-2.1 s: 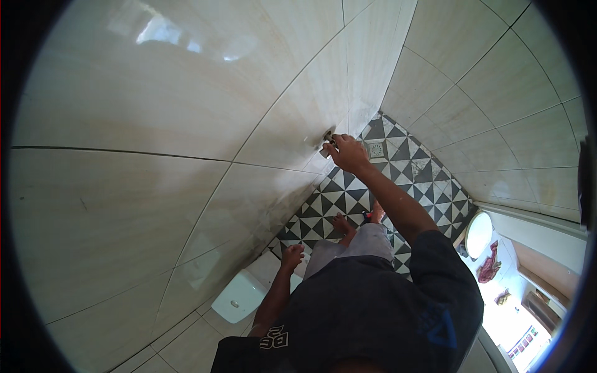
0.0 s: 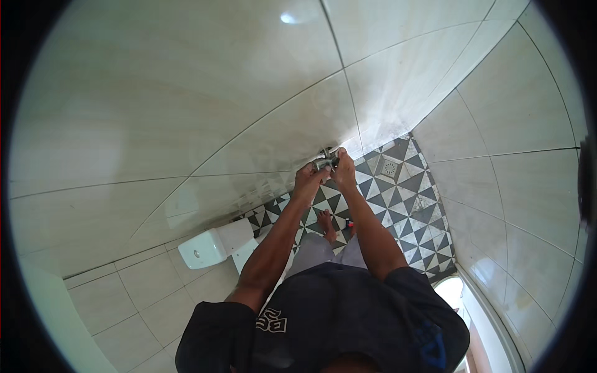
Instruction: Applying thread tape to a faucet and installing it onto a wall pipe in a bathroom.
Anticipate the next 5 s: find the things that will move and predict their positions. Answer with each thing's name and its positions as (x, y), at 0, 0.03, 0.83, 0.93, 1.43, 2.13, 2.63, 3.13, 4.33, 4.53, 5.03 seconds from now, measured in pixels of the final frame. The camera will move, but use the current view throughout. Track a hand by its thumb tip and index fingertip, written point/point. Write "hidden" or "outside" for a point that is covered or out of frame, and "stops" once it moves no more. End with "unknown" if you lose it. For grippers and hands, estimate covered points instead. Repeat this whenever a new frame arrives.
metal faucet: (326, 161) (326, 161) (324, 160) (324, 160) (327, 157) (338, 153) (338, 152) (338, 153) (341, 152) stops
left hand: (328, 167)/(328, 166) (328, 168)/(328, 166) (329, 170)/(328, 166) (329, 170)/(328, 167) (333, 163)/(329, 168) (319, 197)/(328, 203) (344, 175)/(332, 151) (345, 181)/(328, 158) (297, 247)/(284, 240) (300, 237)/(289, 229) (290, 248)/(283, 242)
right hand: (340, 149)/(336, 159) (342, 149)/(336, 160) (348, 148)/(328, 159) (347, 149)/(328, 160) (346, 148)/(329, 159) (351, 138)/(348, 148) (342, 140)/(347, 152) (344, 141)/(343, 154) (344, 143)/(347, 152) stops

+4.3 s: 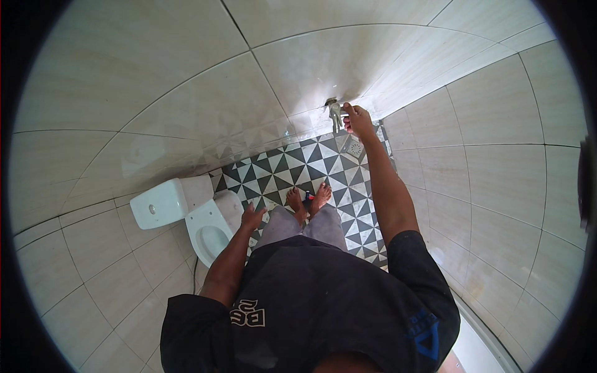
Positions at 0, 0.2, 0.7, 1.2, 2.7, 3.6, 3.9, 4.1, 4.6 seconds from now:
left hand: (266, 208)/(250, 202) (272, 197)/(259, 189) (259, 209)/(250, 203) (258, 204)/(250, 199) (262, 207)/(255, 202) (305, 197)/(306, 198) (320, 156)/(333, 155) (318, 137)/(330, 136) (331, 163)/(331, 165)
right hand: (345, 103)/(343, 113) (346, 103)/(343, 112) (348, 102)/(346, 114) (349, 105)/(346, 109) (339, 108)/(348, 112) (346, 113)/(350, 102) (332, 135)/(325, 138) (327, 141)/(328, 141) (344, 112)/(349, 107)

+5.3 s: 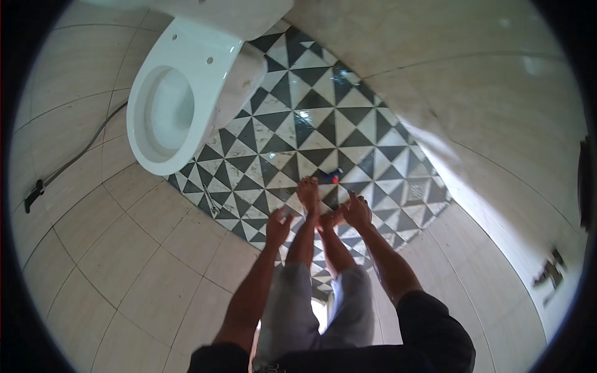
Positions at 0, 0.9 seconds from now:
left hand: (292, 217)/(282, 208) (321, 286)/(319, 276)
right hand: (343, 207)/(352, 190) (329, 277)/(328, 268)

